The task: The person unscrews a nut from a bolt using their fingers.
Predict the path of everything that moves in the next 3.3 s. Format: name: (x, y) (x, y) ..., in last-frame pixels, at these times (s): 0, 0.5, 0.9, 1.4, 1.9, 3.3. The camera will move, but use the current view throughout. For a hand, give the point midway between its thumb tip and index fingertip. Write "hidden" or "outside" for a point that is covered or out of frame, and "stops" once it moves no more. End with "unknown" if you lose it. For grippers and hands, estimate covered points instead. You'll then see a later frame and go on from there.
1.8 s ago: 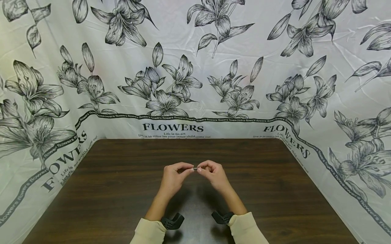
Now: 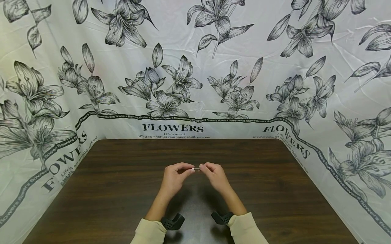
small metal bolt: (196, 169) (196, 169) (195, 168) (193, 175) (191, 180) (192, 180)
small metal nut: (200, 169) (199, 169) (200, 167) (200, 175) (202, 180) (201, 180)
left hand: (190, 170) (190, 170) (189, 169) (186, 175) (185, 181) (186, 180)
right hand: (196, 170) (195, 171) (194, 170) (195, 177) (197, 182) (196, 180)

